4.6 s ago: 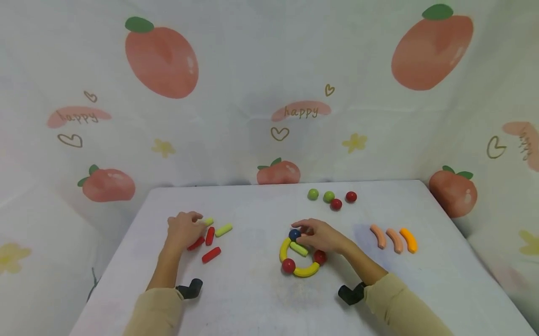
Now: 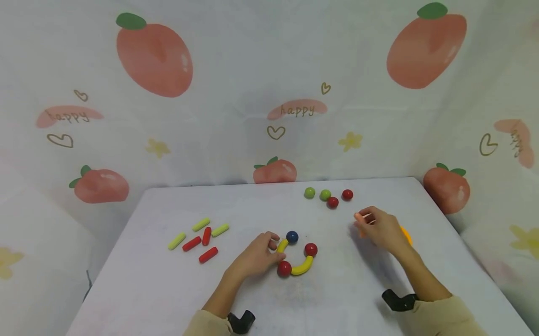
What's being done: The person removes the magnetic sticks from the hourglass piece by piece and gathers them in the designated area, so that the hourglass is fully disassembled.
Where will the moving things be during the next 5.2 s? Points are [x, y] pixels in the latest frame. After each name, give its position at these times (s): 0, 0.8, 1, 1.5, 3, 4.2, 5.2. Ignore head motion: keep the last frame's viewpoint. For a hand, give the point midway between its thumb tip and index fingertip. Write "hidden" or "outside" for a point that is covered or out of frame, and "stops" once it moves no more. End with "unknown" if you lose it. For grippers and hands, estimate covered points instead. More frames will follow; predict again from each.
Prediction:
pink curved stick: [361, 220] [404, 233] [416, 237] stops
red ball: [311, 249] [310, 249] [312, 249] [316, 246] [309, 205] stops
blue ball: [292, 237] [296, 232] [298, 232] [298, 234] [302, 238] [323, 214] [312, 214]
yellow curved stick: [281, 247] [282, 239] [284, 238] [284, 240] [286, 242] [288, 244] [310, 243]
yellow curved stick: [303, 268] [297, 263] [299, 263] [297, 262] [297, 265] [297, 266] [292, 271]
red ball: [284, 269] [278, 256] stops

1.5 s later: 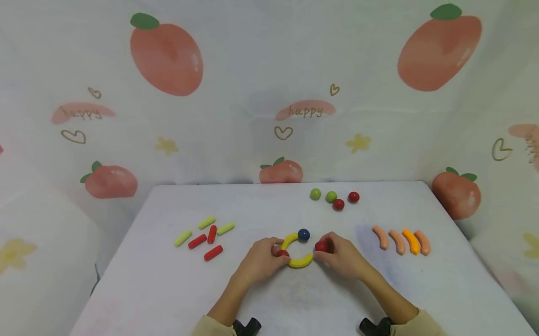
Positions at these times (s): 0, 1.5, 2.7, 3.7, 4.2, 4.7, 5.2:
red ball: [322, 247] [316, 206] stops
blue ball: [303, 235] [307, 239] [329, 215] [318, 215] stops
yellow curved stick: [289, 240] [291, 242] [293, 244] [315, 244] [365, 231] [369, 234] [369, 234]
yellow curved stick: [302, 262] [301, 265] [301, 267] [297, 271] [296, 273] [302, 267] [311, 267]
right hand: [315, 252] [304, 241] [330, 216] [314, 249] [364, 236] [317, 258] [308, 272]

